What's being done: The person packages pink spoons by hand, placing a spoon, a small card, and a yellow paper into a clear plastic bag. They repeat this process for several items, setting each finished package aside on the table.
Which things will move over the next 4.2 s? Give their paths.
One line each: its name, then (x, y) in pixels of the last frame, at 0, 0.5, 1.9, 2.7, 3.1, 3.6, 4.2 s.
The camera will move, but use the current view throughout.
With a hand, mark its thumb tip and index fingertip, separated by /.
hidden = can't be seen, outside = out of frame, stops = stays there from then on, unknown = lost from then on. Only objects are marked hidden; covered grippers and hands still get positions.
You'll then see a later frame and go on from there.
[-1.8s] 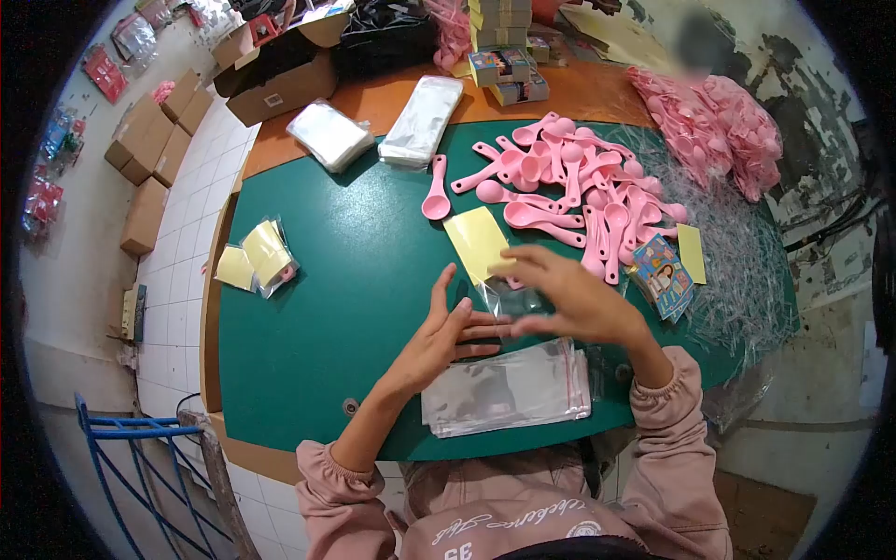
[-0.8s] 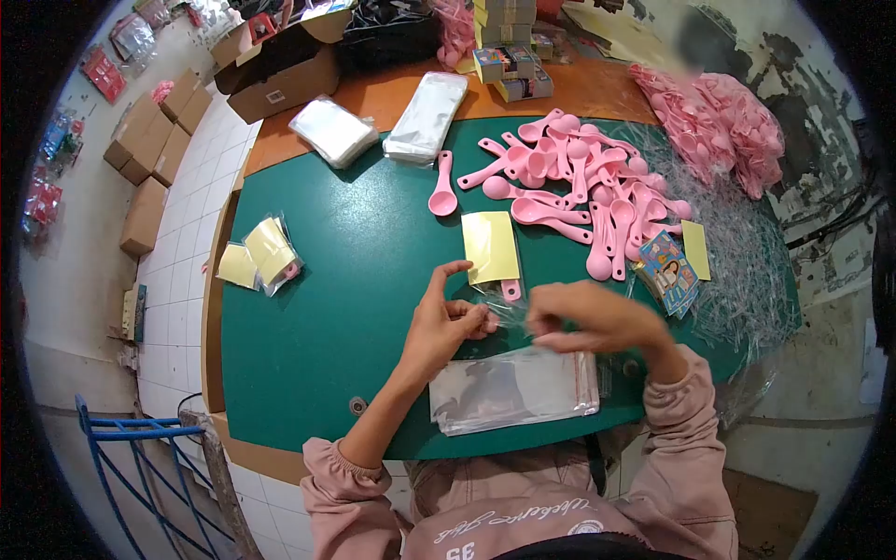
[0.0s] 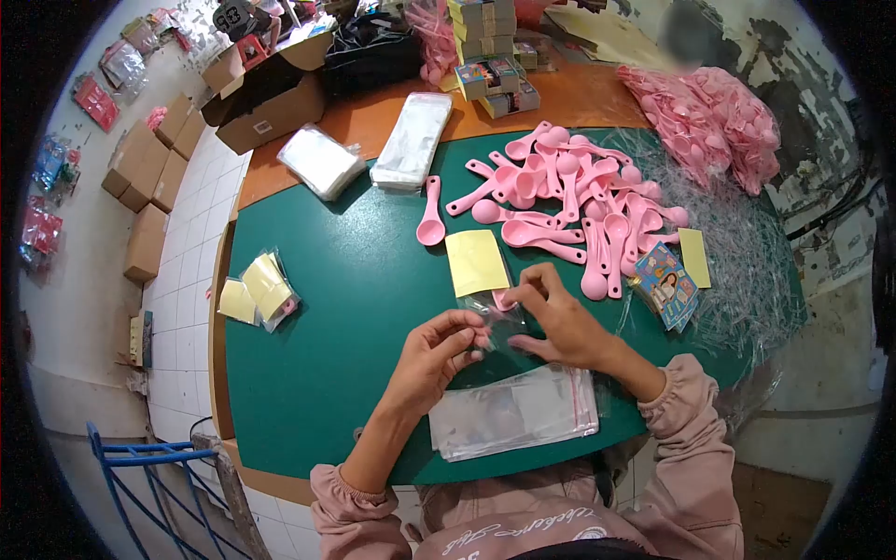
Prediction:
clear packet with pink spoon and yellow card: (482, 277) (485, 284) (283, 282) stops
pink plastic spoon: (539, 234) (539, 234) (538, 240) (570, 336) (558, 291) (555, 280) (537, 307)
clear plastic bag: hidden hidden (520, 400) (519, 382) (502, 351) (495, 342) (499, 340)
left hand: (470, 332)/(478, 322) (485, 335)/(478, 324) (532, 378)/(531, 359) (525, 368)/(520, 361) (501, 321)/(499, 316) (502, 324)/(500, 308) (509, 322)/(510, 303)
right hand: (515, 325)/(513, 305) (523, 319)/(523, 311) (573, 245)/(571, 226) (577, 300)/(573, 298) (586, 260)/(590, 248) (588, 250)/(590, 241) (557, 280)/(564, 261)

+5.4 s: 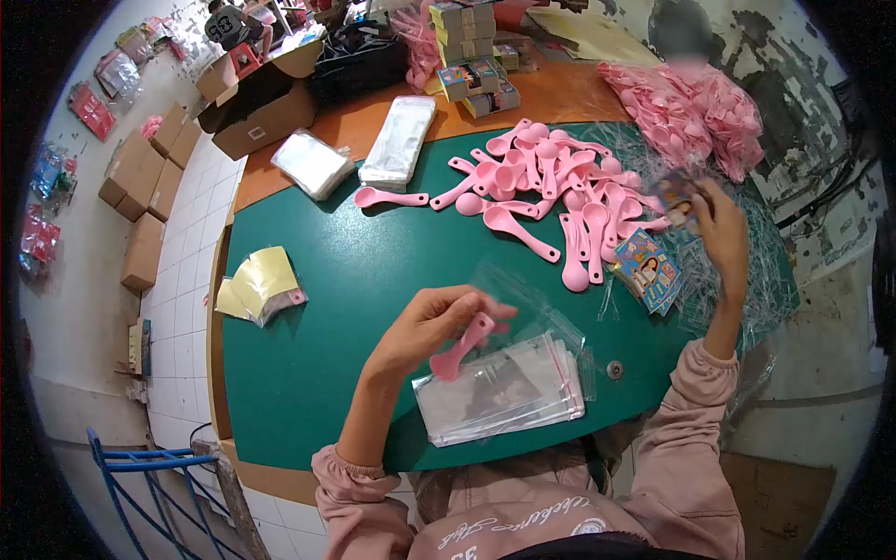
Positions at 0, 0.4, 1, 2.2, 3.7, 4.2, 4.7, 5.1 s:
pink plastic spoon: (463, 346) (455, 335) (459, 345) (446, 334) (467, 333) (479, 333) (501, 299) (470, 294)
clear plastic bag: (479, 325) (469, 319) (479, 330) (468, 318) (481, 311) (486, 315) (502, 292) (488, 290)
printed card with yellow back: (676, 197) (542, 269) (537, 314) (507, 276) (492, 301) (494, 302) (483, 284) (465, 279)
left hand: (474, 287)/(500, 306) (481, 286)/(494, 300) (492, 302)/(491, 307) (466, 284)/(470, 289) (485, 287)/(486, 253) (479, 308)/(469, 256) (447, 314)/(449, 278) (438, 291)/(449, 281)
right hand: (693, 196)/(694, 188) (554, 251)/(545, 235) (539, 297)/(522, 283) (530, 301)/(530, 272) (581, 223)/(572, 210) (510, 301)/(514, 292) (518, 283)/(524, 281) (518, 305)/(498, 282)

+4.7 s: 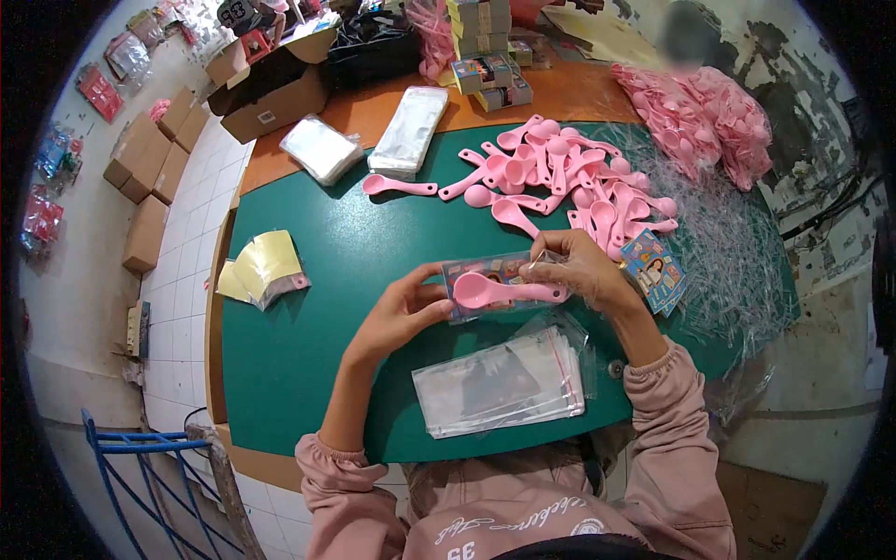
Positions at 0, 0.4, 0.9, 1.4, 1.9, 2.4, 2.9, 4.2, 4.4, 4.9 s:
pink plastic spoon: (507, 291) (476, 284) (490, 279) (482, 284) (481, 288) (480, 281) (480, 269) (477, 271) (477, 272) (482, 277)
clear plastic bag: (508, 284) (495, 281) (481, 265) (473, 263) (472, 266) (470, 260) (468, 251) (456, 242) (456, 243) (464, 246)
printed card with yellow back: (490, 274) (473, 269) (472, 245) (468, 245) (468, 250) (463, 244) (465, 235) (453, 236) (452, 237) (461, 240)
left hand: (452, 303)/(456, 268) (444, 280)/(455, 271) (456, 284)/(455, 270) (463, 305)/(425, 261) (467, 310)/(426, 253) (467, 300)/(478, 298) (450, 291)/(463, 286) (455, 283)/(443, 283) (457, 286)/(446, 285) (461, 293)/(450, 281)
right hand: (525, 275)/(531, 274) (524, 297)/(504, 274) (506, 303)/(494, 260) (493, 343)/(485, 319) (500, 349)/(503, 333) (554, 270)/(531, 233) (501, 290)/(496, 268) (512, 265)/(517, 259) (503, 265)/(512, 252) (503, 271)/(506, 264)

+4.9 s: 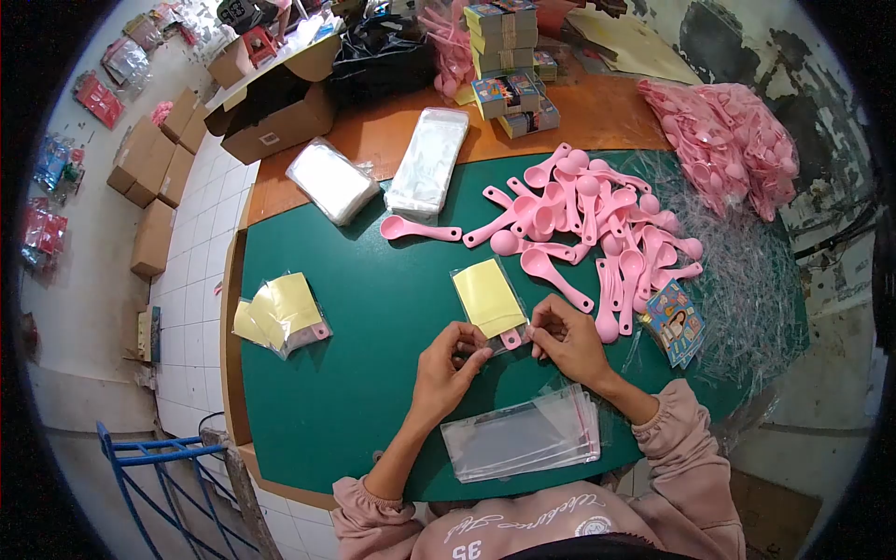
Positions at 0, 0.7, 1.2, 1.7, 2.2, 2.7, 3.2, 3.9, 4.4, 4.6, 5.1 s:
clear packet with pink spoon and yellow card: (297, 308) (297, 308) (278, 308) hidden hidden hidden hidden hidden hidden hidden hidden
pink plastic spoon: (510, 336) (350, 343) (314, 324) hidden hidden hidden hidden hidden hidden hidden hidden
clear plastic bag: (491, 304) (322, 310) (297, 302) hidden hidden hidden hidden hidden hidden hidden hidden
printed card with yellow back: (489, 297) (317, 303) (295, 296) hidden hidden hidden hidden hidden hidden hidden hidden
pink plastic spoon: (419, 230) (419, 230) (419, 230) (419, 230) (419, 230) (493, 321) (642, 365) (644, 360) (640, 394) (653, 391) (648, 396)
clear plastic bag: hidden hidden hidden hidden (516, 444) (526, 435) (543, 408) (563, 384) (576, 421) (572, 420) (565, 419)
left hand: (488, 352)/(477, 339) (327, 364)/(307, 326) (310, 334)/(282, 300) (236, 333)/(230, 323) (437, 372)/(433, 361) (541, 401)/(533, 379) (551, 381)/(544, 368) (580, 357)/(582, 328) (595, 391)/(603, 360) (577, 389)/(582, 361) (568, 387)/(568, 364)
right hand: (531, 330)/(534, 323) (690, 316)/(671, 307) (572, 341)/(556, 330) (695, 295)/(692, 284) (478, 237)/(480, 222) (539, 293)/(535, 277) (673, 338)/(684, 327) (676, 336)/(692, 317) (666, 351)/(689, 325) (699, 349)/(725, 335) (684, 364)/(713, 352)

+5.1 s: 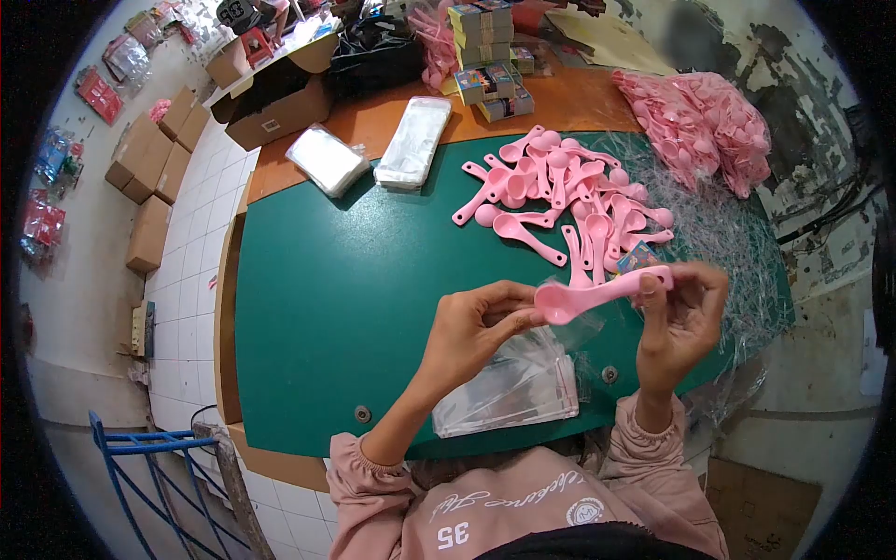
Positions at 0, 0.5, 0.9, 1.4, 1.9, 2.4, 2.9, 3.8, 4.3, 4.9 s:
pink plastic spoon: (601, 294) (577, 303) (587, 287) (579, 302) (569, 321) (542, 363) (515, 332) (502, 402) (490, 355) (495, 375)
clear plastic bag: (532, 343) (523, 340) (509, 336) (512, 337) (514, 352) (518, 368) (504, 353) (512, 382) (499, 334) (523, 344)
printed card with yellow back: (637, 260) (637, 260) (637, 260) (637, 260) (637, 260) (637, 260) (637, 260) (637, 260) (655, 271) (605, 291)
left hand: (535, 316)/(534, 298) (528, 321)/(528, 304) (515, 319)/(515, 304) (511, 320)/(516, 311) (504, 335)/(518, 319) (521, 362)/(534, 343) (493, 323)/(510, 314) (514, 385)/(532, 390) (497, 317)/(514, 319) (526, 327)/(541, 327)
right hand: (639, 279)/(668, 268) (615, 282)/(640, 270) (643, 274)/(672, 265) (627, 293)/(659, 282) (625, 328)/(630, 314) (600, 359)/(599, 346) (553, 325)/(544, 305) (606, 302)/(594, 273) (677, 280)/(688, 267) (648, 286)/(636, 264)

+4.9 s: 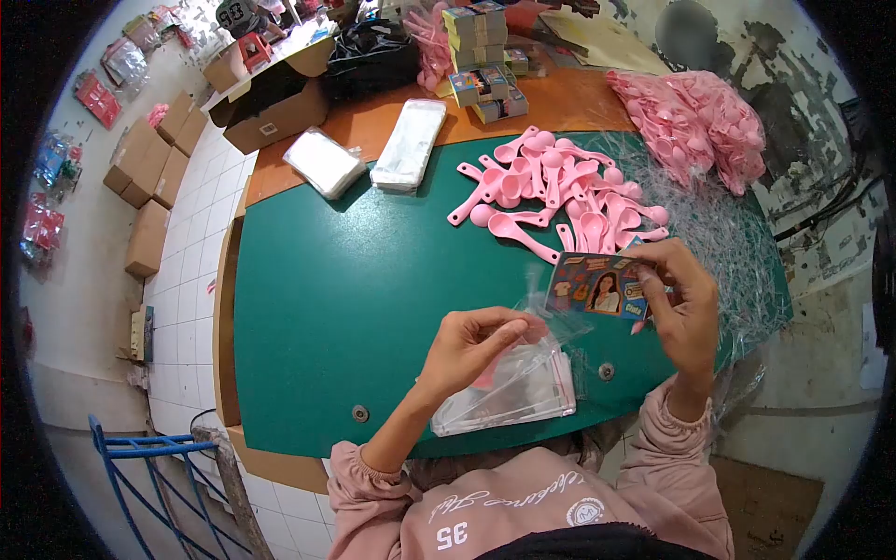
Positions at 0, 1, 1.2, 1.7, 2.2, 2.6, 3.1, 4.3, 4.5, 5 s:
pink plastic spoon: (490, 370) (466, 388) (462, 392) (477, 401) (523, 376) (527, 372) (497, 339) (503, 360) (512, 364) (505, 357)
clear plastic bag: (518, 340) (512, 353) (502, 356) (514, 374) (525, 368) (530, 359) (477, 327) (480, 340) (488, 347) (483, 339)
printed card with yellow back: (598, 286) (548, 345) (537, 331) (528, 367) (520, 362) (515, 354) (468, 304) (474, 323) (480, 330) (476, 321)
left hand: (521, 323)/(535, 323) (514, 342)/(521, 339) (503, 330)/(512, 333) (526, 356)/(532, 326) (499, 385)/(494, 314) (492, 383)/(489, 332) (483, 360)/(460, 325) (486, 390)/(465, 345) (494, 384)/(492, 348) (486, 383)/(503, 375)
right hand: (641, 280)/(629, 258) (644, 282)/(633, 274) (689, 220)/(689, 203) (555, 347)/(548, 325) (572, 342)/(564, 331) (553, 350)/(557, 344) (520, 351)/(516, 309) (505, 422)/(501, 408) (538, 419)/(536, 402) (663, 274)/(660, 237)

